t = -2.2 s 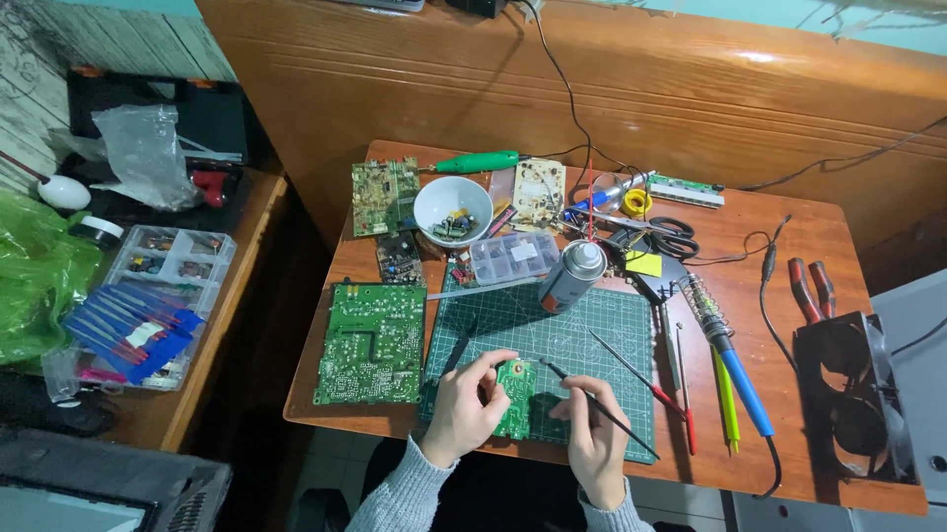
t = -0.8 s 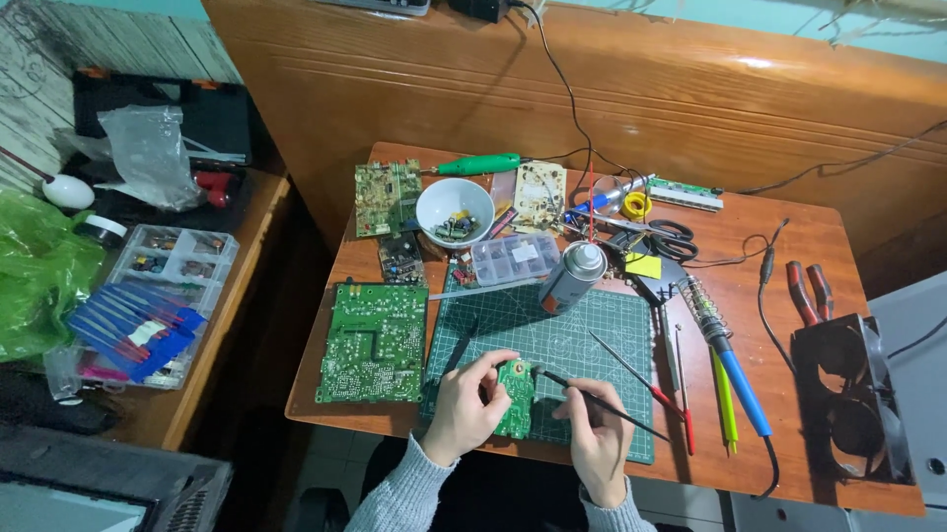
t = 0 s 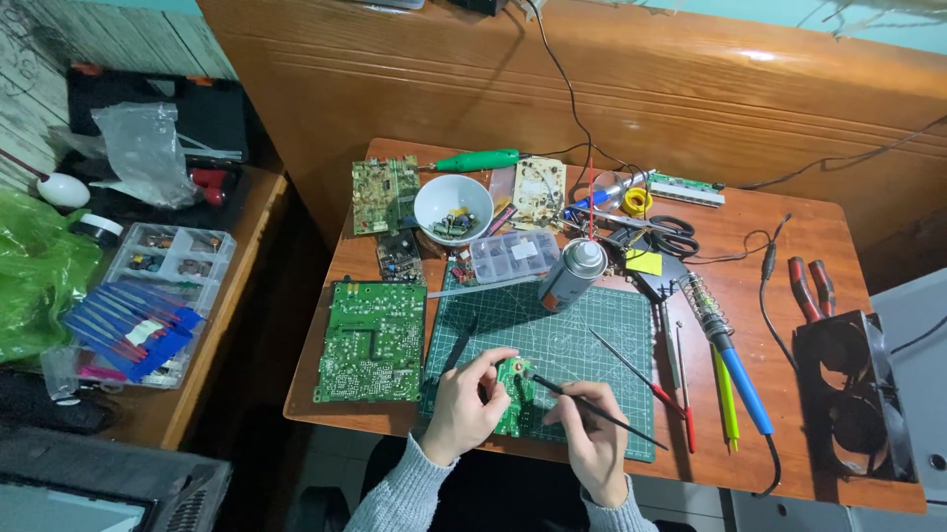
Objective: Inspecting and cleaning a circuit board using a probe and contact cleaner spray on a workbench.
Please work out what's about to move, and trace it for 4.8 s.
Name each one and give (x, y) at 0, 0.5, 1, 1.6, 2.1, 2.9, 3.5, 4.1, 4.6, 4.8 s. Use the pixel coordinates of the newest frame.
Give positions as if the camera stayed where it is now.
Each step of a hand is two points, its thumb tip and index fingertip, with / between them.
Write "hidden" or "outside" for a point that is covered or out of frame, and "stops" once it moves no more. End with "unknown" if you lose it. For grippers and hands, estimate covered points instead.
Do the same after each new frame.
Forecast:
thin black brush: (595, 409) (597, 407) (603, 407) (586, 409) (601, 408) (597, 385) (604, 380) (594, 374) stops
right hand: (563, 397)/(564, 392) (577, 391)/(565, 399) (584, 391)/(571, 395) (563, 397)/(551, 392) (583, 392)/(574, 385) (594, 388)/(594, 378) (594, 381)/(596, 369) (583, 377)/(580, 372) stops

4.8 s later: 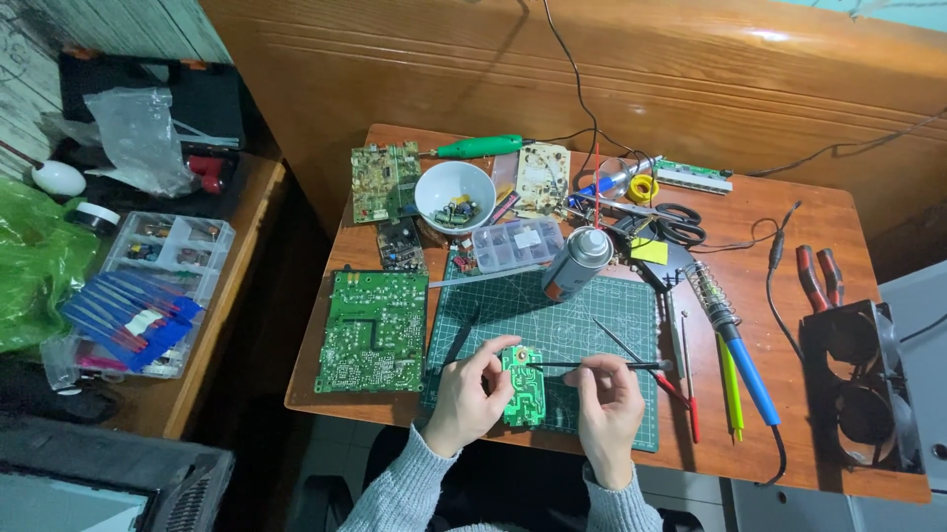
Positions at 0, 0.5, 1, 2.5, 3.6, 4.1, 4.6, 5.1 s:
thin black brush: (598, 365) (602, 368) (604, 368) (601, 373) (598, 374) (607, 377) (610, 388) (615, 408)
right hand: (586, 368)/(582, 364) (588, 371)/(585, 367) (587, 371)/(585, 367) (580, 374)/(580, 375) (578, 379)/(576, 378) (587, 379)/(587, 380) (581, 378)/(600, 384) (608, 379)/(590, 373)

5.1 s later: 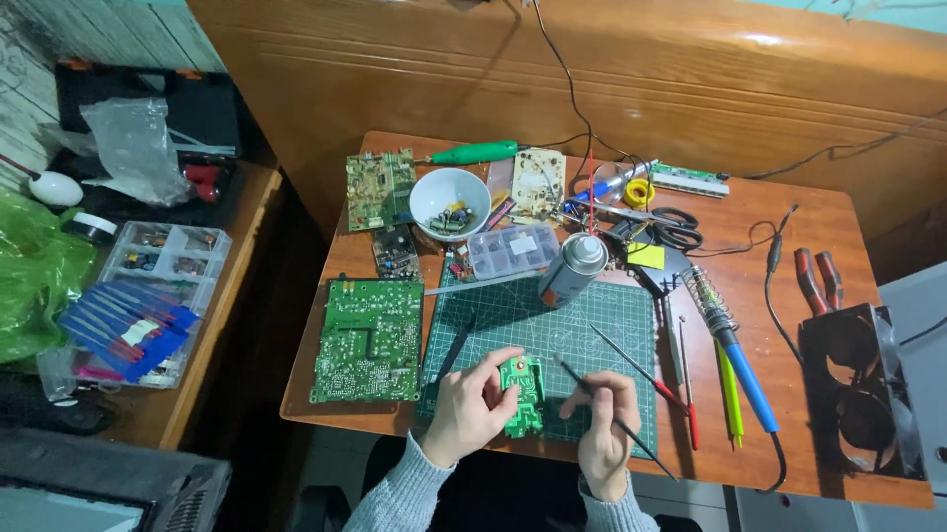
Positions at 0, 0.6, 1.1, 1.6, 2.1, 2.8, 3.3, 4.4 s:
thin black brush: (614, 417) (590, 414) (590, 417) (604, 413) (606, 425) (589, 414) (583, 418) (584, 429)
left hand: (516, 385)/(522, 351) (518, 388)/(522, 353) (518, 388)/(522, 353) (517, 387)/(521, 354) (513, 382)/(519, 352) (505, 373)/(512, 349) stops
right hand: (607, 388)/(588, 382) (567, 388)/(555, 402) (568, 392)/(554, 406) (589, 384)/(575, 387) (613, 402)/(579, 409) (587, 395)/(563, 394) (580, 399)/(546, 399) (550, 395)/(546, 408)

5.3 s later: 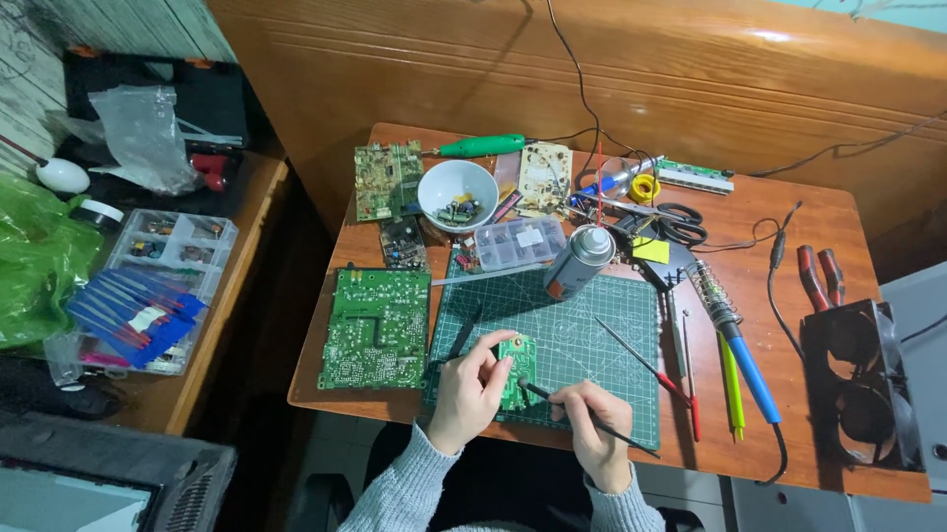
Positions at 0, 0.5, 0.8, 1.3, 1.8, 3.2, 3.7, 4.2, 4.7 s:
thin black brush: (589, 418) (607, 416) (606, 415) (607, 419) (608, 417) (601, 416) (607, 418) (606, 418) (609, 405)
right hand: (568, 390)/(549, 403) (603, 383)/(572, 399) (604, 381)/(573, 404) (604, 387)/(572, 408) (606, 385)/(574, 402) (595, 382)/(568, 401) (604, 386)/(575, 403) (600, 386)/(570, 411) (600, 377)/(588, 372)

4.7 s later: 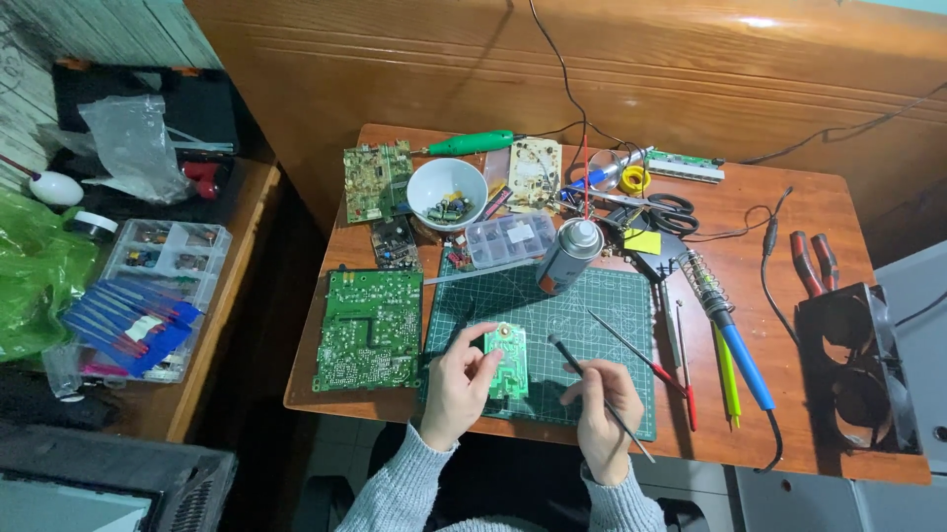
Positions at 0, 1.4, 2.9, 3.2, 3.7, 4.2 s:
thin black brush: (602, 398) (596, 396) (585, 410) stops
left hand: (497, 352)/(498, 327) (494, 350)/(503, 329) (506, 364)/(511, 345) stops
right hand: (592, 370)/(580, 366) (583, 367)/(568, 362) (547, 385)/(545, 400) stops

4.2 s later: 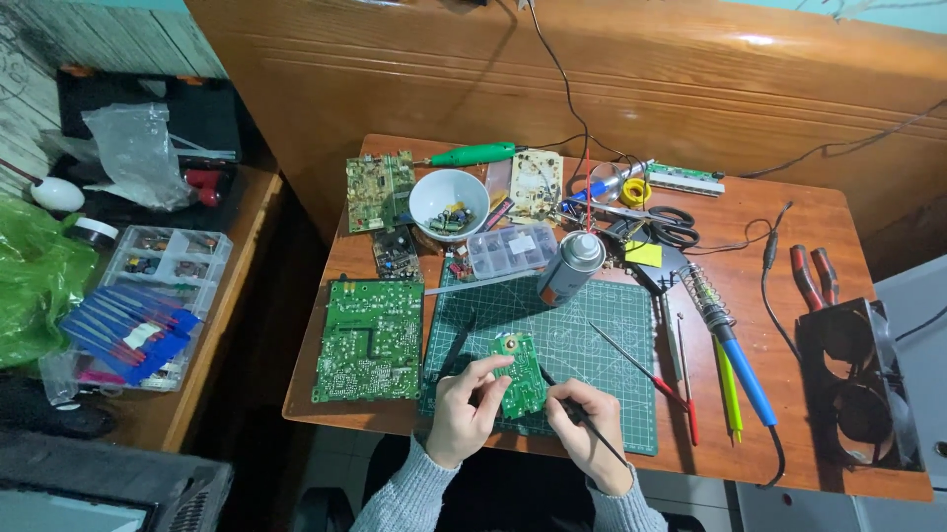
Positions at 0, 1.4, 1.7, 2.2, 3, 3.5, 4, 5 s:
thin black brush: (584, 418) (587, 425) (586, 422) (606, 410) (605, 426) (612, 421) (598, 409) (536, 387)
left hand: (506, 379)/(512, 360) (512, 385)/(516, 363) (512, 387)/(516, 363) (499, 373)/(492, 393) (500, 366)/(507, 337) (500, 368)/(506, 342) (496, 371)/(495, 345) (493, 376)/(492, 379)
right hand: (550, 399)/(548, 414) (549, 404)/(553, 420) (551, 397)/(552, 416) (601, 384)/(577, 375) (617, 395)/(578, 421) (628, 392)/(587, 410) (598, 382)/(584, 388) (563, 388)/(552, 376)

